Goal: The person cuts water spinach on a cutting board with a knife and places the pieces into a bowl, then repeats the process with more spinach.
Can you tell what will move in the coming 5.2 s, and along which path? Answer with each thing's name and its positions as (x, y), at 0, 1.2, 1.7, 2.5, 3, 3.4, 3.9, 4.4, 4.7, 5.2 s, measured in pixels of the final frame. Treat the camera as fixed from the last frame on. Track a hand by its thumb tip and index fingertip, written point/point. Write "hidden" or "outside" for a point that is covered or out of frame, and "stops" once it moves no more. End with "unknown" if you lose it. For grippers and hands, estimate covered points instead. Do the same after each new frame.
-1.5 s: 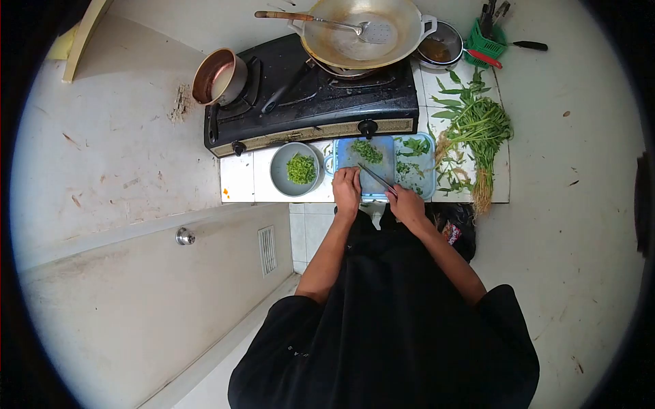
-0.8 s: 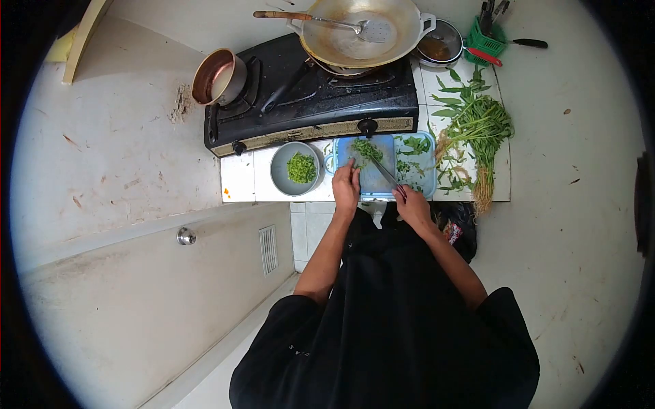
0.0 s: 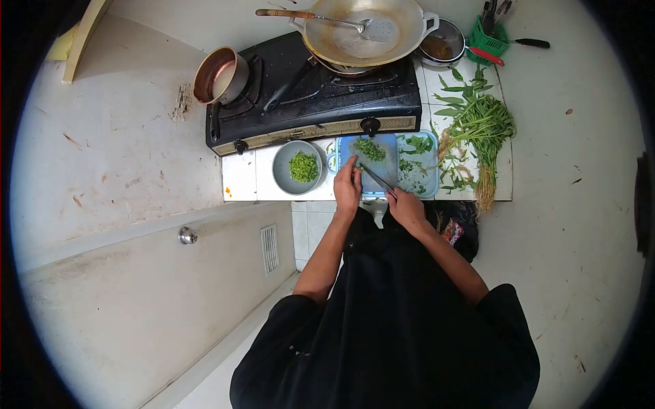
right hand: (387, 193)/(394, 193) (392, 194)/(399, 196) (387, 193)/(394, 193) (382, 189)/(390, 186) (382, 187)/(390, 185) (377, 183)/(385, 181) (380, 188)/(389, 186) (380, 183)/(388, 182) (380, 188)/(389, 187) (378, 189)/(387, 188)

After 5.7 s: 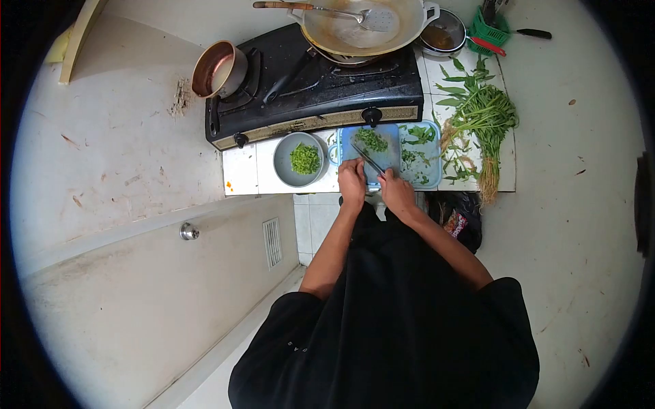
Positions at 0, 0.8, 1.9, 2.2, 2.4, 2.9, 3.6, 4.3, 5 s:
kitchen knife with dark red handle: (374, 165) (372, 161) (369, 162) (373, 167) (372, 165) (372, 174) (428, 165) (442, 171) (448, 174)
small bunch of water spinach leaves: (408, 155) (408, 155) (408, 155) (408, 155) (408, 155) (408, 155) (408, 155) (408, 153) (428, 135)
left hand: (361, 161)/(359, 159) (360, 161)/(359, 160) (363, 173)/(362, 160) (363, 171)/(361, 159) (362, 170)/(362, 161) (345, 159)/(345, 158) (415, 137)/(412, 131) (409, 141)/(411, 137) (429, 133)/(428, 129)
right hand: (379, 177)/(388, 175) (378, 173)/(387, 171) (376, 172)/(385, 171) (379, 180)/(388, 178) (376, 175)/(386, 173) (382, 184)/(391, 181) (426, 181)/(431, 185) (439, 182)/(440, 189) (445, 188)/(444, 193)

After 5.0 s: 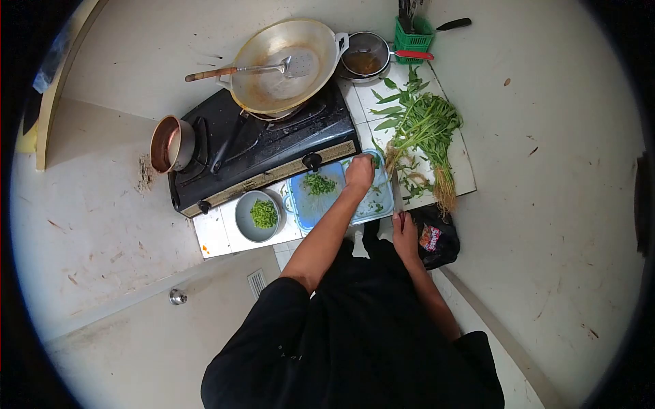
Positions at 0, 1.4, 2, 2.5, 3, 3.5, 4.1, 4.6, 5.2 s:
kitchen knife with dark red handle: (397, 196) (380, 196) stops
small bunch of water spinach leaves: (375, 162) (320, 203) (319, 201) (324, 200) (323, 203) (321, 205) (321, 201) (322, 203) (326, 205)
left hand: (372, 161)/(370, 157) (310, 205)/(307, 201) (320, 198)/(313, 195) (320, 203)/(318, 197) (318, 203)/(319, 198) (318, 202)/(315, 195) (318, 200)/(316, 194) (316, 199)/(318, 192) (325, 201)/(325, 196)
right hand: (396, 212)/(398, 216) (381, 210)/(386, 212) (383, 211)/(388, 213) (384, 209)/(388, 212) stops

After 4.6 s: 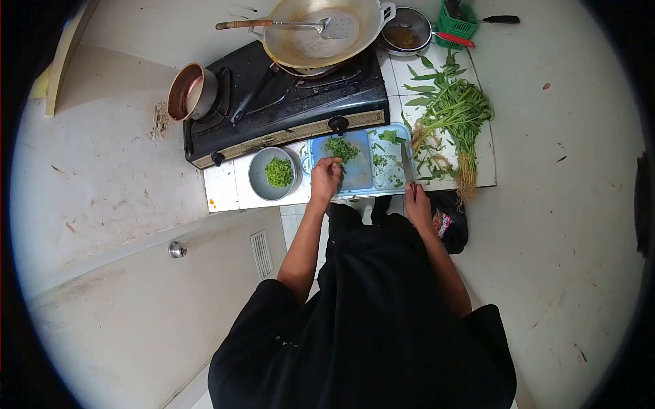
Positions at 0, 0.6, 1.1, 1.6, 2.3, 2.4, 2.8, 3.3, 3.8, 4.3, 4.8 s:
kitchen knife with dark red handle: (408, 170) (406, 169) (404, 168) (399, 168) (365, 174) (364, 176) (357, 176) (352, 173) (352, 175) (349, 176) (347, 168)
left hand: (337, 164)/(340, 157) (345, 168)/(346, 163) (343, 170)/(343, 167) (341, 170)/(341, 167) (338, 172)/(337, 167) stops
right hand: (407, 183)/(411, 186) (405, 182)/(409, 185) (403, 182)/(408, 185) (399, 181)/(404, 185) (371, 188)/(379, 187) (370, 188)/(378, 187) (367, 188)/(376, 189) (360, 183)/(369, 182) (360, 187)/(369, 186) (356, 188)/(365, 187) (355, 179)/(362, 178)

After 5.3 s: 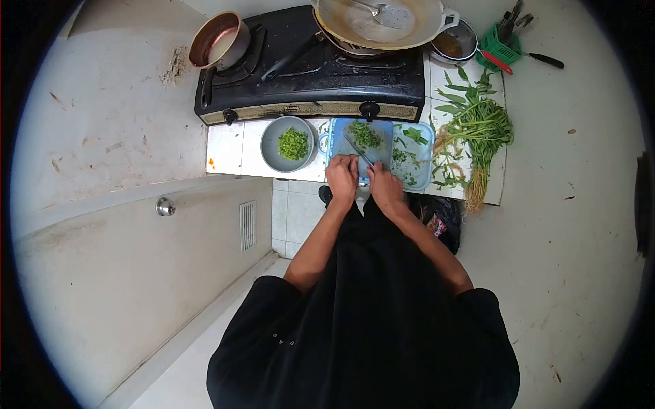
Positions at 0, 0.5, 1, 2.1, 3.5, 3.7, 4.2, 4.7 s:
kitchen knife with dark red handle: (364, 156) (364, 159) (365, 163) (361, 165) (362, 170) (357, 163) (362, 171) (402, 165)
left hand: (354, 157)/(353, 155) (354, 156)/(354, 155) (353, 158)/(352, 157) (350, 160)/(349, 160) (351, 163)/(349, 162) (349, 164)/(349, 162) (338, 165)/(337, 162) (375, 135)/(374, 132)
right hand: (369, 168)/(378, 170) (370, 171)/(378, 171) (370, 176)/(378, 176) (367, 179)/(376, 177) (368, 182)/(376, 182) (363, 174)/(372, 173) (370, 181)/(379, 179) (400, 181)/(406, 182)

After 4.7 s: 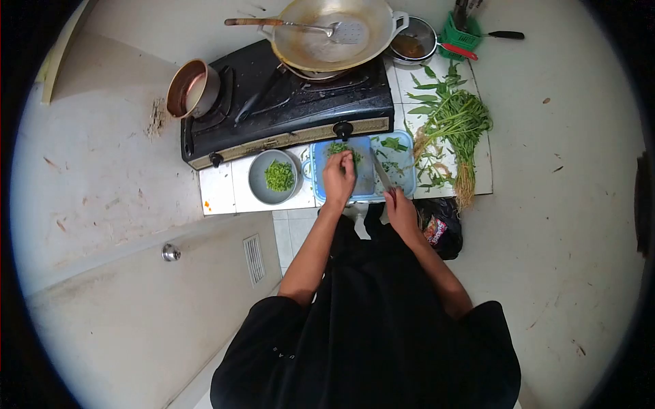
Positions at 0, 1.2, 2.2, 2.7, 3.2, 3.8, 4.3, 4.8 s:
kitchen knife with dark red handle: (384, 177) (419, 187) (408, 176) (391, 172) stops
leafy water spinach sprig: (393, 144) (399, 145) (368, 150) (344, 174) (337, 179) (334, 178) (344, 177) (338, 180)
left hand: (350, 154)/(350, 151) (393, 149)/(392, 142) (364, 148)/(366, 156) (341, 179)/(342, 176) (329, 178)/(331, 174) (325, 175)/(326, 171) (334, 179)/(334, 175) (333, 179)/(334, 177)
right hand: (385, 192)/(391, 192) (416, 201)/(419, 205) (407, 193)/(413, 195) (394, 189)/(400, 190) stops

